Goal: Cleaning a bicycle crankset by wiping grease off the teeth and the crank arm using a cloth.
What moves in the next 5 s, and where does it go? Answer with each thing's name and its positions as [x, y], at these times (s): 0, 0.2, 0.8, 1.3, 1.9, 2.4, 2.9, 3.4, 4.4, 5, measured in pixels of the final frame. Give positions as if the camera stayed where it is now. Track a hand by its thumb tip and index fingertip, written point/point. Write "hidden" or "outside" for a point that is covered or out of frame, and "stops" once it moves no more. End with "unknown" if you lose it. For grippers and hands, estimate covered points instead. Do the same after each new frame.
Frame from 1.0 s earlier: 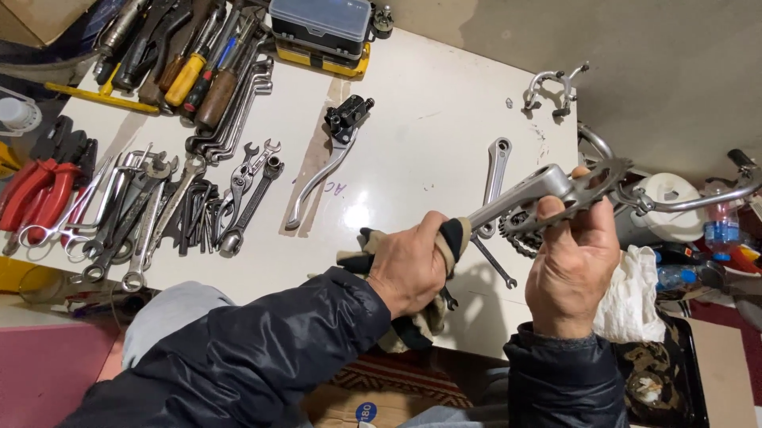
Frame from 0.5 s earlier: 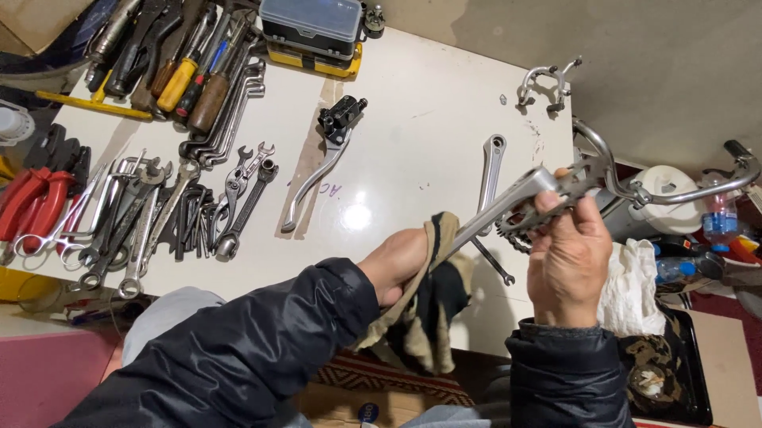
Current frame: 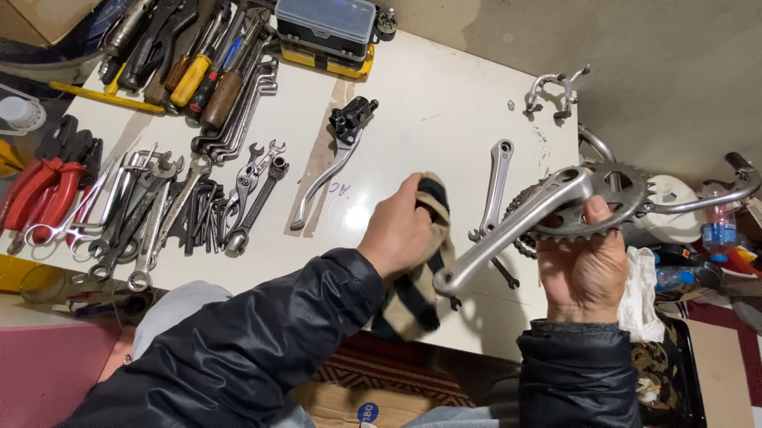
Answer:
silver crank arm with toothed chainring: [557, 200] [549, 201] [516, 163] [480, 127] [486, 141] [517, 175] [498, 170] [508, 177] [519, 190] [483, 215]
black and beige cloth: [423, 262] [416, 269] [404, 210] [396, 189] [554, 182] [525, 198] [532, 189] [520, 200] [516, 216] [507, 205]
left hand: [433, 221]/[430, 184] [446, 202]/[443, 195] [472, 207]/[481, 227] [453, 198]/[454, 189] [452, 206]/[455, 204] [473, 246]/[465, 219] [460, 216]/[465, 238] [470, 232]/[466, 267] [473, 249]/[466, 276] [465, 240]/[461, 271]
right hand: [595, 200]/[589, 173] [581, 194]/[577, 177] [558, 176]/[549, 160] [416, 262]/[419, 248] [574, 188]/[559, 150] [526, 182]/[556, 159] [574, 176]/[565, 151] [519, 177]/[534, 169] [536, 189]/[541, 182] [507, 204]/[521, 187]

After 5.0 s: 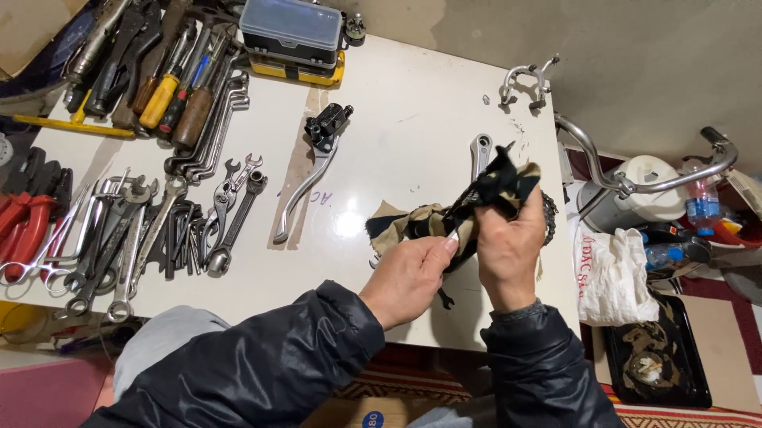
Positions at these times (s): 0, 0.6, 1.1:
silver crank arm with toothed chainring: [464, 212] [487, 186] [479, 184]
left hand: [448, 239]/[447, 270] [450, 243]/[451, 270] [467, 246]/[457, 242]
right hand: [485, 199]/[497, 181] [515, 184]/[508, 181] [500, 176]/[498, 175]

